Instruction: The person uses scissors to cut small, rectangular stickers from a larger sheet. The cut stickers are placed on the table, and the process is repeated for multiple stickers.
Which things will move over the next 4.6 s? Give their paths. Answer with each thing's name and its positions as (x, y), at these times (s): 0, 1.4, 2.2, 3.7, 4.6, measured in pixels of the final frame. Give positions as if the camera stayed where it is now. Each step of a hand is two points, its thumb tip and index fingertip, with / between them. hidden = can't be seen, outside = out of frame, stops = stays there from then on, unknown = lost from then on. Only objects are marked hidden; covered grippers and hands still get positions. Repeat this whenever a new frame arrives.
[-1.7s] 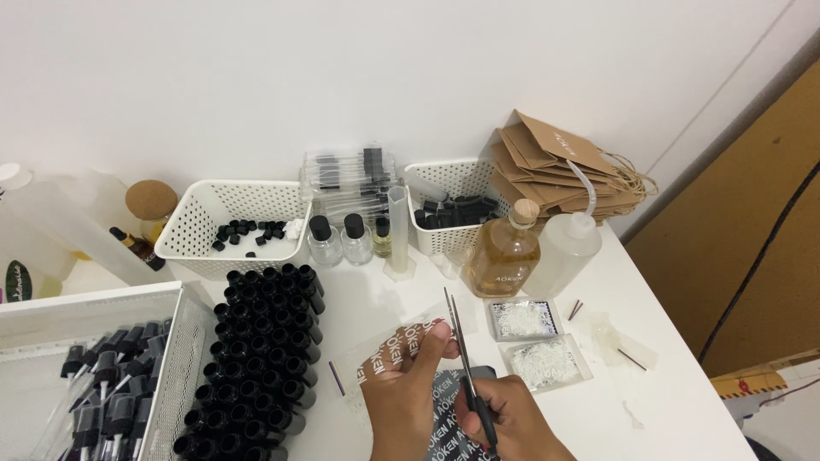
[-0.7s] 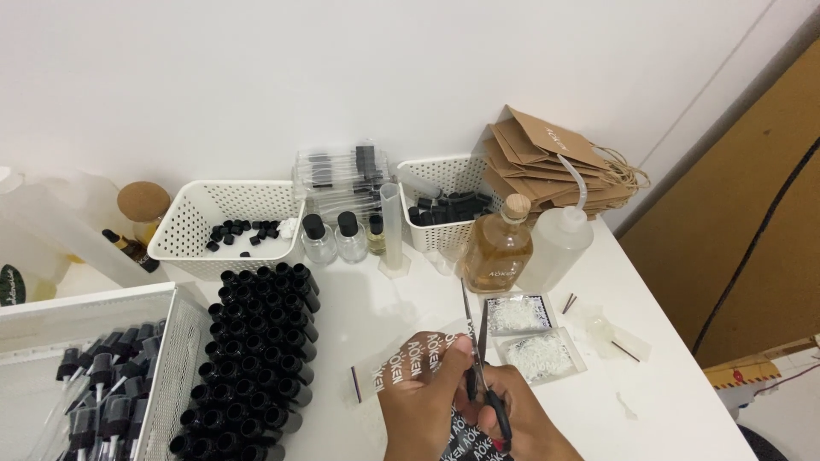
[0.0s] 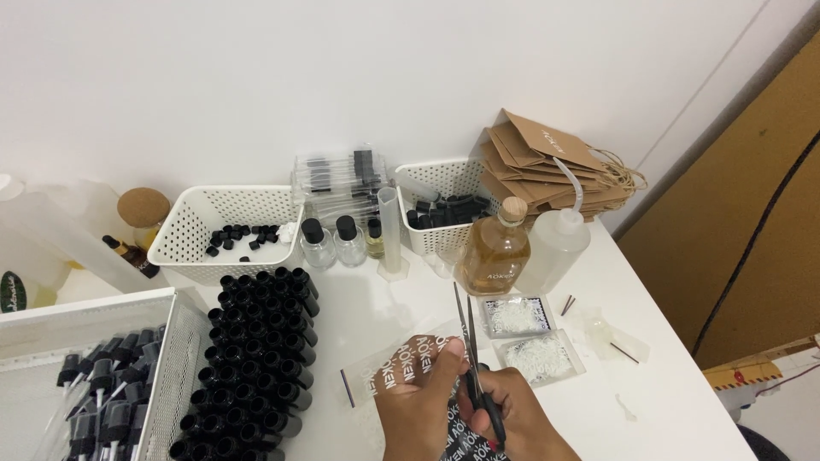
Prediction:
black-handled scissors: (475, 370) (484, 365) (453, 389) stops
clear sticker strip with white lettering: (405, 364) (407, 344) (408, 378) stops
left hand: (455, 342)/(455, 356) (365, 333)/(384, 301) (426, 359)/(430, 378) (429, 371)/(431, 386) (429, 366)/(430, 385)
right hand: (486, 412)/(479, 423) (497, 410)/(479, 421) (469, 427)/(459, 440) (471, 434)/(476, 446) (468, 428)/(474, 445)

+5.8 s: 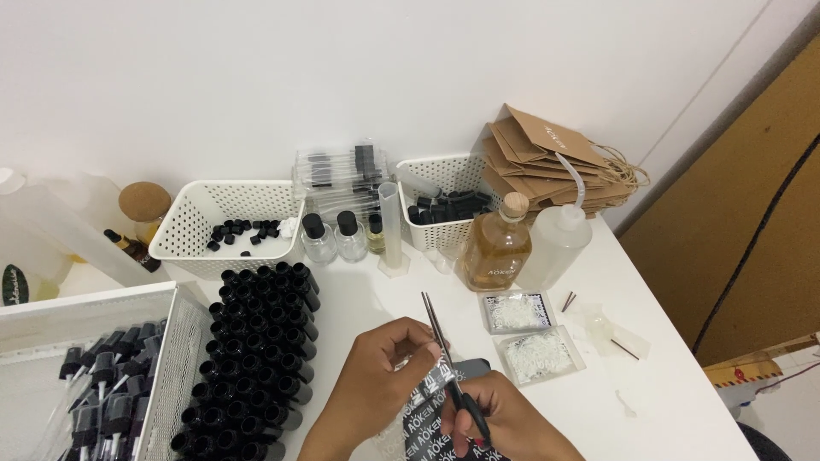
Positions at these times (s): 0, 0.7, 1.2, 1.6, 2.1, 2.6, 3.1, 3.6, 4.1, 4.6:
black-handled scissors: (450, 369) (556, 322) (554, 322) (518, 347) (508, 351) (445, 386) (444, 384) stops
clear sticker strip with white lettering: (415, 369) (430, 366) (424, 352) (450, 360) (441, 377) (382, 345) (393, 355) stops
small cut sticker: hidden (512, 338) (536, 352) hidden hidden hidden hidden hidden hidden hidden
left hand: (438, 348)/(433, 355) (457, 354)/(453, 373) (439, 345)/(448, 340) (459, 360)/(464, 342) (434, 366)/(433, 388) (396, 338)/(396, 359) (408, 350)/(407, 378) (411, 350)/(410, 375) (411, 349)/(413, 375) (414, 339)/(410, 369)
right hand: (449, 417)/(447, 432) (523, 340)/(523, 333) (545, 344)/(543, 350) (475, 365)/(479, 376) (465, 369)/(469, 379) (448, 420)/(450, 437) (457, 419)/(458, 442) (457, 421)/(462, 440) (458, 419)/(459, 438) (436, 419)/(461, 437)

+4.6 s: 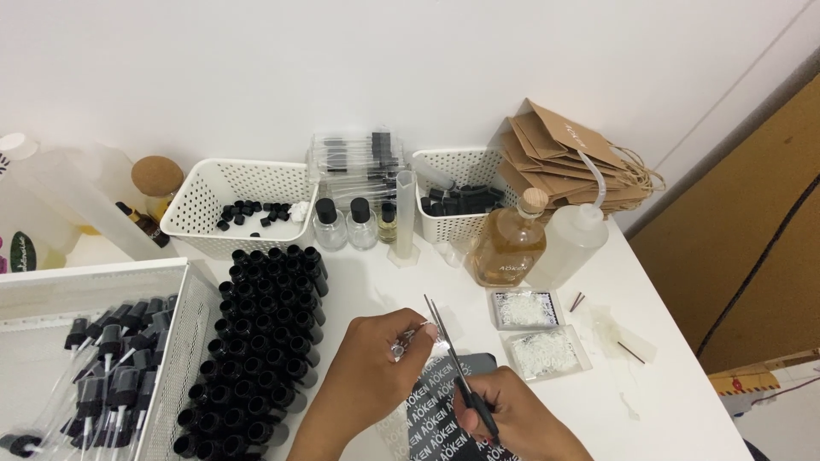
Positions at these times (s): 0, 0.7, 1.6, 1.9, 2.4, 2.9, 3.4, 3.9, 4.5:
black-handled scissors: (460, 371) (468, 372) (473, 370) (473, 368) (474, 376) (471, 376) (467, 381) (475, 374) (476, 375)
clear sticker strip with white lettering: (411, 339) (430, 356) (437, 361) (437, 359) (437, 368) stops
left hand: (432, 328)/(426, 358) (447, 345)/(438, 370) (459, 351)/(449, 375) (460, 350)/(450, 372) (459, 361)/(435, 385) (454, 364)/(438, 387) (450, 369)/(431, 393) (450, 348)/(450, 366) (455, 355)/(457, 371)
right hand: (447, 409)/(471, 428) (484, 416)/(469, 429) (501, 410)/(474, 425) (486, 408)/(470, 426) (495, 419)/(476, 426) (491, 422)/(484, 430) (458, 432)/(492, 440) (494, 420)/(493, 429) (494, 420)/(487, 431)

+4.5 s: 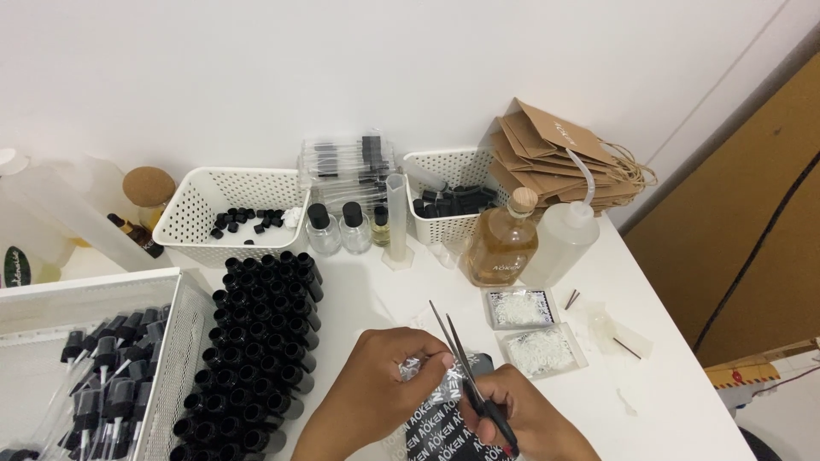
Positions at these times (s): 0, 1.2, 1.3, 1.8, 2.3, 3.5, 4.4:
black-handled scissors: (468, 376) (479, 366) (503, 357) (546, 322) (556, 308) (457, 373) (458, 371)
clear sticker strip with white lettering: (423, 371) (433, 368) (431, 369) (436, 363) (421, 340) (395, 331) (408, 339)
small cut sticker: hidden hidden (464, 366) (502, 342) (533, 339) hidden hidden
left hand: (446, 358)/(448, 373) (453, 349)/(447, 367) (449, 352)/(447, 369) (454, 352)/(452, 367) (431, 336)/(447, 325) (412, 323)/(411, 336) (427, 335)/(427, 344)
right hand: (485, 422)/(481, 432) (487, 412)/(471, 421) (484, 402)/(466, 381) (507, 342)/(508, 343) (538, 333)/(537, 331) (462, 416)/(460, 426) (465, 412)/(459, 426)

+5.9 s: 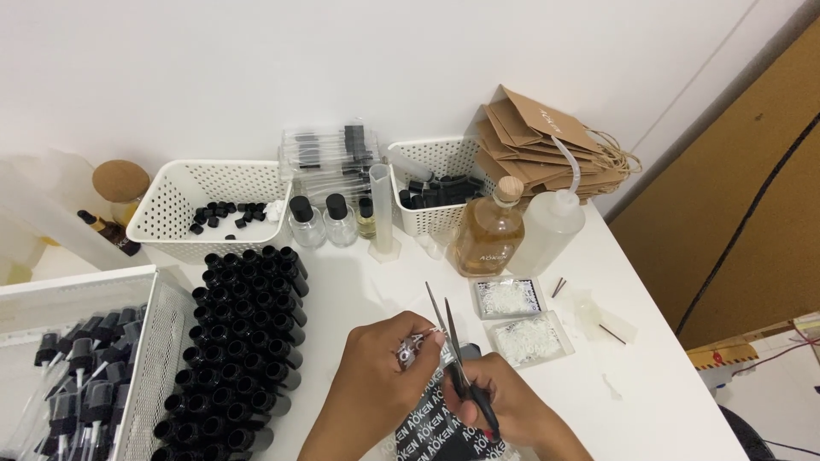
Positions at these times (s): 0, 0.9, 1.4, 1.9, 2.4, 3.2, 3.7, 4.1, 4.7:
black-handled scissors: (459, 361) (465, 359) (461, 361) (455, 367) (457, 369) (461, 362) (461, 354) (519, 331) (564, 283)
small cut sticker: hidden hidden hidden hidden hidden hidden hidden (462, 355) (534, 303)
left hand: (438, 339)/(431, 353) (445, 343)/(436, 359) (443, 344)/(433, 365) (434, 352)/(429, 365) (436, 356)/(435, 370) (445, 348)/(429, 365) (451, 347)/(440, 359) (447, 356)/(439, 367) (445, 343)/(448, 355)
right hand: (465, 406)/(458, 415) (471, 405)/(469, 411) (470, 407)/(469, 413) (466, 416)/(467, 422) (469, 417)/(467, 421) (469, 413)/(467, 418) (468, 405)/(469, 416) (472, 362)/(467, 357) (539, 300)/(538, 307)

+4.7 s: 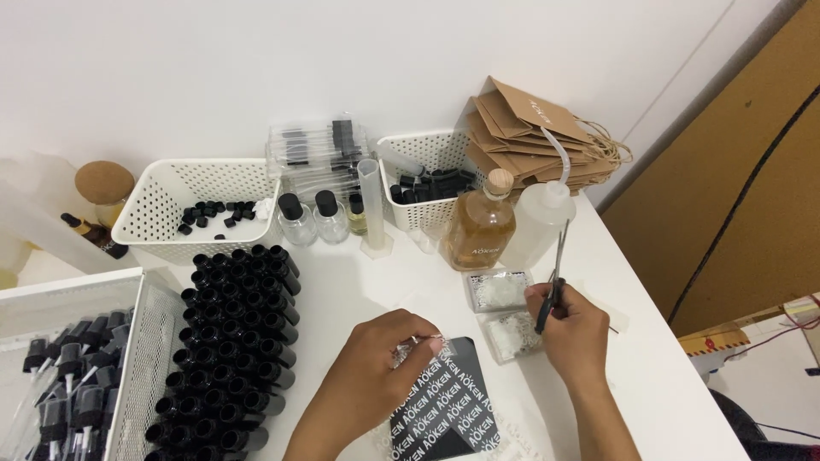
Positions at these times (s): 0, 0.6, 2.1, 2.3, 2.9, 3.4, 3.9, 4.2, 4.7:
black-handled scissors: (556, 277) (566, 272) (442, 360) (440, 362) (441, 357) (438, 356) (447, 356) (445, 352) (455, 358)
clear sticker strip with white lettering: (418, 348) (415, 346) (374, 315) (381, 321) (389, 325) (388, 329) (400, 336) (400, 335) (415, 344)
left hand: (436, 341)/(439, 353) (434, 340)/(439, 349) (392, 310)/(395, 321) (403, 317)/(406, 328) (409, 323)/(410, 334) (411, 326)/(410, 336) (424, 329)/(423, 340) (421, 329)/(421, 338) (433, 334)/(434, 350)
right hand: (531, 294)/(530, 301) (542, 284)/(544, 286) (442, 404)/(448, 409) (439, 404)/(452, 414) (438, 402)/(453, 411) (446, 402)/(452, 410) (454, 401)/(455, 406) (451, 396)/(455, 404) (467, 402)/(457, 403)

